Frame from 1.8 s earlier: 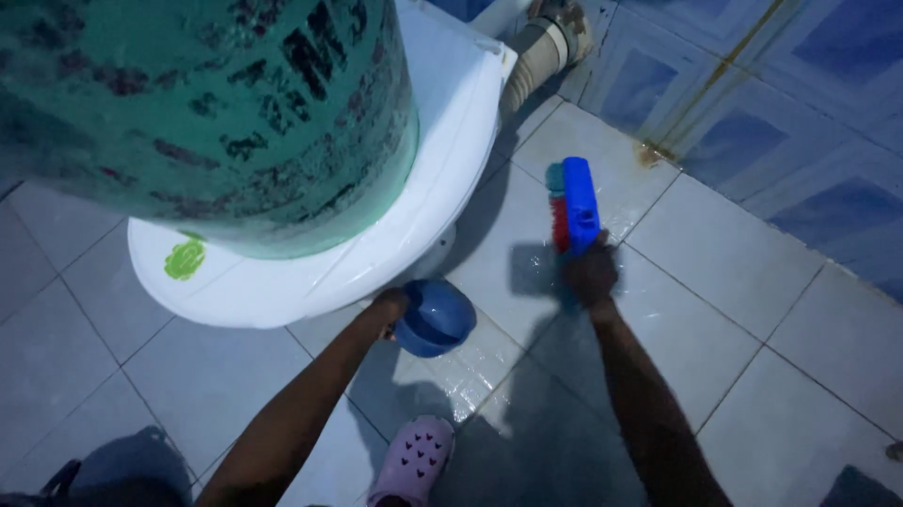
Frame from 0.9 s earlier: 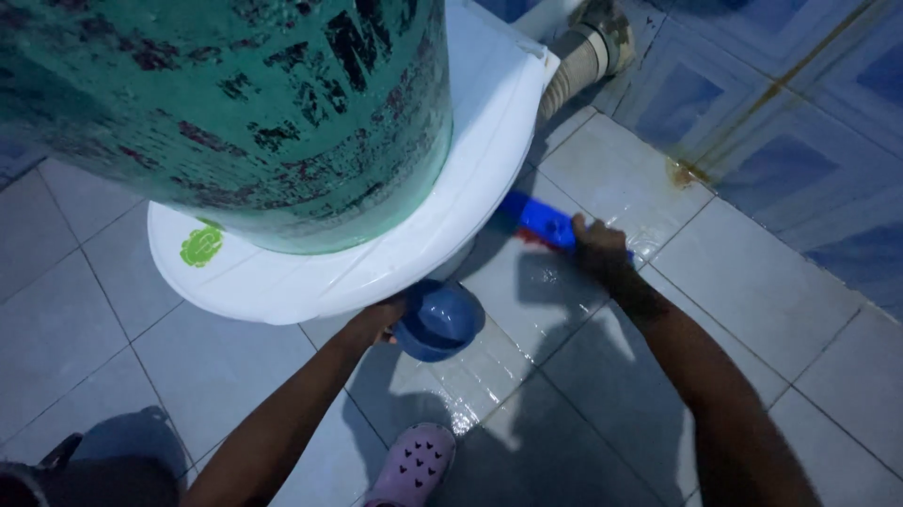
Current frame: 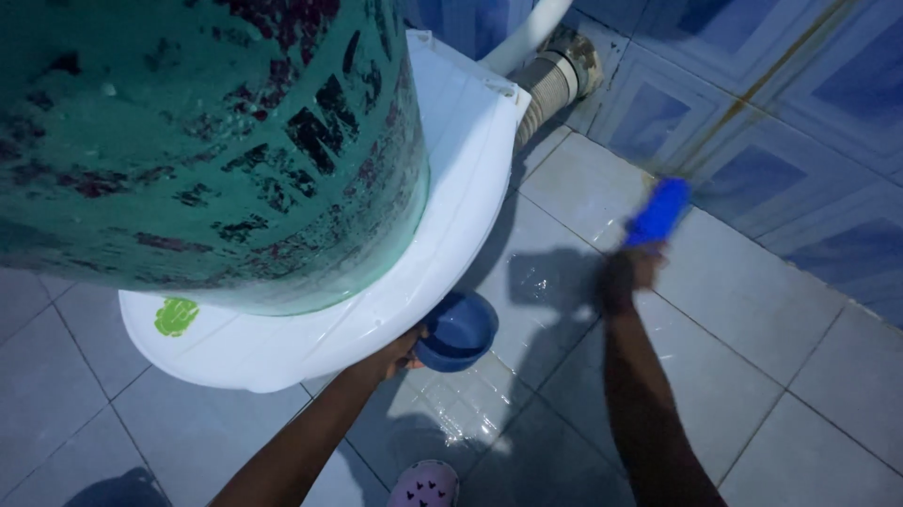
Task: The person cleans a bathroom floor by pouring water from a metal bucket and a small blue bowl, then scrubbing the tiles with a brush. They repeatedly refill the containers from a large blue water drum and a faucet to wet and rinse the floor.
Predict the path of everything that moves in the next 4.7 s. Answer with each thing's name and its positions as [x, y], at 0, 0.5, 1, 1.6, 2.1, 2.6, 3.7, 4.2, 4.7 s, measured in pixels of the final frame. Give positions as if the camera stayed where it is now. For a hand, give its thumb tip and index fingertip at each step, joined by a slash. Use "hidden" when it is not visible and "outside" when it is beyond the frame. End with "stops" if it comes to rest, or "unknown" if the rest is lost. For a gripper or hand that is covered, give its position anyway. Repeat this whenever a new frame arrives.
small blue bowl: [456, 331] [464, 309] [453, 322] [584, 248] [604, 298] [502, 363] outside [247, 491] outside
blue scrub brush: [653, 223] [615, 229] [505, 240] [873, 266] outside hidden hidden outside outside
left hand: [428, 315]/[429, 324] [429, 304]/[432, 308] [435, 308]/[437, 308] [550, 246]/[544, 243] [572, 298]/[560, 288] [454, 378]/[450, 360] outside outside outside
right hand: [649, 250]/[669, 245] [545, 243]/[569, 223] [501, 255]/[534, 227] [691, 305]/[742, 294] [689, 355]/[687, 358] [659, 452]/[640, 443] outside outside [396, 499]/[419, 466]

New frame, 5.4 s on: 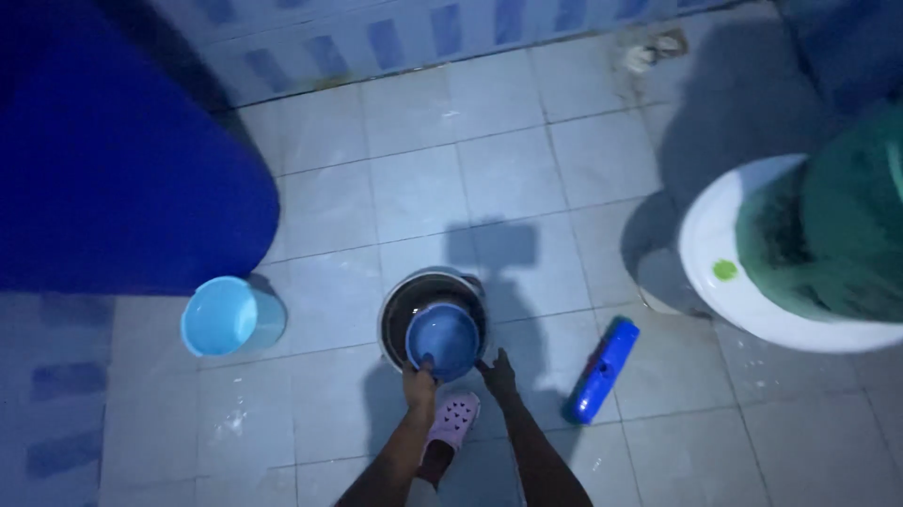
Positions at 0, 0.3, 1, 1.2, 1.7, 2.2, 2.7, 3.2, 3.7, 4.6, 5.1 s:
small blue bowl: [443, 341] [405, 339] [378, 300] [379, 258] [206, 113] outside outside outside outside outside outside
dark metal bucket: [432, 318] [416, 317] [285, 272] [154, 235] outside hidden hidden hidden outside outside outside
left hand: [428, 355]/[424, 350] [386, 354]/[379, 354] [347, 326]/[342, 320] [328, 286]/[318, 269] [82, 142]/[97, 134] outside outside outside outside outside outside
right hand: [474, 360]/[503, 345] [448, 351]/[455, 330] [451, 317]/[460, 291] [441, 291]/[461, 251] [357, 112]/[380, 91] outside outside outside outside outside outside

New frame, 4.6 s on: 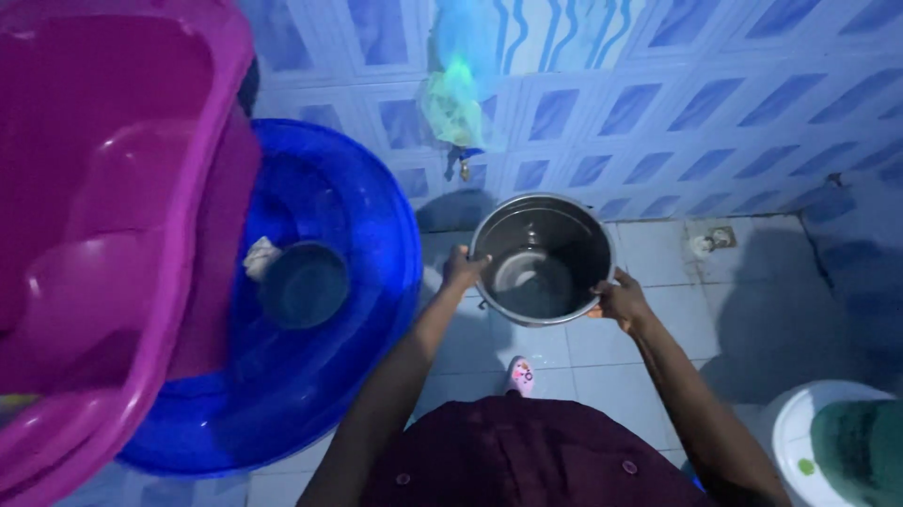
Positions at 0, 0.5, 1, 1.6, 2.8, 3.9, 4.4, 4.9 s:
dark metal bucket: [543, 259] [529, 235] [479, 218] [465, 193] [468, 203] [473, 207] [485, 212] [485, 207]
left hand: [491, 259]/[470, 251] [481, 255]/[478, 253] [460, 224]/[455, 225] [457, 197]/[448, 198] [460, 212]/[467, 213] [465, 217]/[459, 217] [478, 223]/[474, 223] [478, 222]/[475, 221]
right hand: [595, 285]/[596, 274] [582, 236]/[576, 226] [509, 185]/[511, 166] [459, 137]/[459, 128] [462, 153]/[473, 143] [500, 232]/[513, 215] [509, 247]/[523, 226] [504, 244]/[520, 215]

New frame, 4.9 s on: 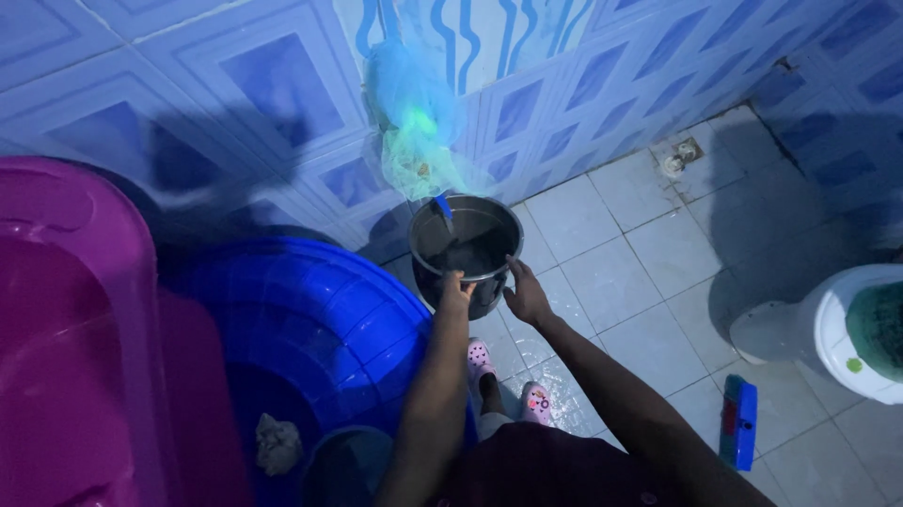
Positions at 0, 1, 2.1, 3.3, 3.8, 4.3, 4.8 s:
left hand: [463, 263]/[457, 259] [465, 265]/[456, 263] [469, 265]/[461, 262] [467, 264]/[459, 261] [463, 264]/[456, 270] [445, 256]/[428, 277] [433, 262]/[434, 270]
right hand: [505, 290]/[511, 252] [504, 288]/[504, 251] [505, 286]/[495, 266] [504, 249]/[506, 256] [511, 249]/[515, 255] [521, 266]/[518, 262] [516, 258]/[517, 248]

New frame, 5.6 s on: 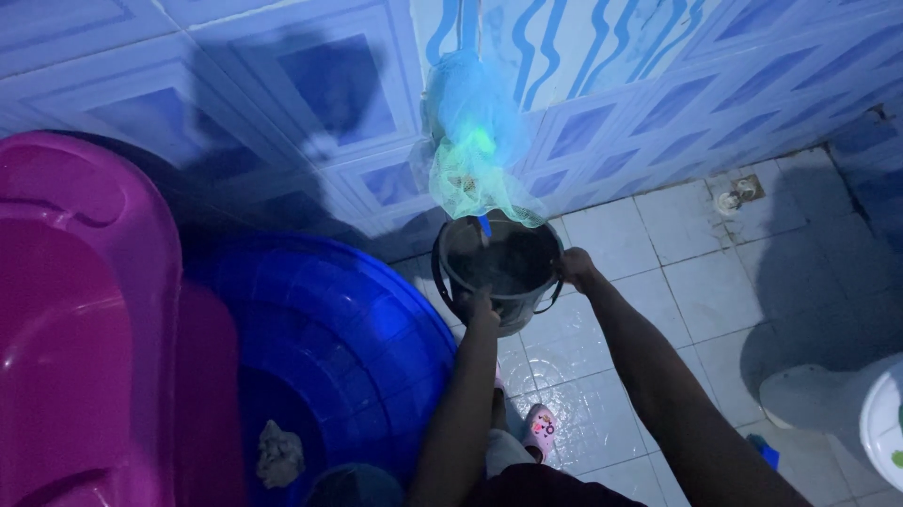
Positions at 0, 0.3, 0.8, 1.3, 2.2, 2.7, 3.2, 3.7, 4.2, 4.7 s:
dark metal bucket: [499, 265] [494, 265] [490, 266] [492, 264] [486, 272] [485, 281] [490, 287] [514, 319] [561, 406] outside
blue faucet handle: [484, 225] [484, 225] [484, 225] [484, 225] [482, 229] hidden hidden hidden [466, 179] [466, 179]
left hand: [490, 283]/[469, 272] [490, 289]/[471, 285] [490, 282]/[468, 276] [490, 281]/[471, 280] [496, 288]/[506, 296] [496, 308]/[479, 309] [498, 313]/[480, 315] [493, 320]/[484, 327] [509, 394]/[503, 396] outside
right hand: [550, 254]/[552, 265] [544, 260]/[546, 267] [525, 262]/[534, 247] [501, 241]/[505, 234] [488, 226]/[487, 210] [484, 208]/[486, 197] [526, 240]/[531, 237] [560, 293]/[566, 288] [601, 349]/[606, 343] [611, 438]/[607, 430]

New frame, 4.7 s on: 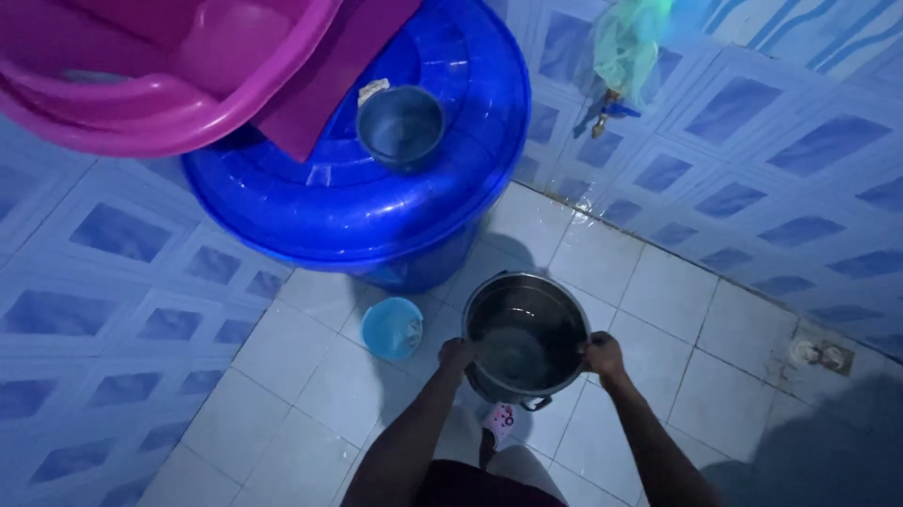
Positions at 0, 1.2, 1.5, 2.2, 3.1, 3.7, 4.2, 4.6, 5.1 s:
small blue bowl: [401, 127] [401, 127] [401, 127] [401, 127] [401, 127] [401, 127] [401, 127] [401, 127] [424, 137]
dark metal bucket: [525, 337] [405, 468] [435, 472] [477, 430] [479, 396] stops
left hand: [482, 349]/[476, 352] [358, 472]/[355, 468] [386, 479]/[381, 479] [436, 425]/[434, 421] [428, 460]/[416, 434] [404, 443]/[390, 415] [382, 358]/[374, 333] [380, 206]/[365, 179] [410, 150]/[384, 131]
right hand: [581, 346]/[582, 341] [453, 500]/[457, 502] outside/[479, 506] [501, 461]/[507, 459] [499, 505]/[516, 487] outside outside/[605, 494] [524, 348]/[533, 331] [456, 173]/[483, 167]

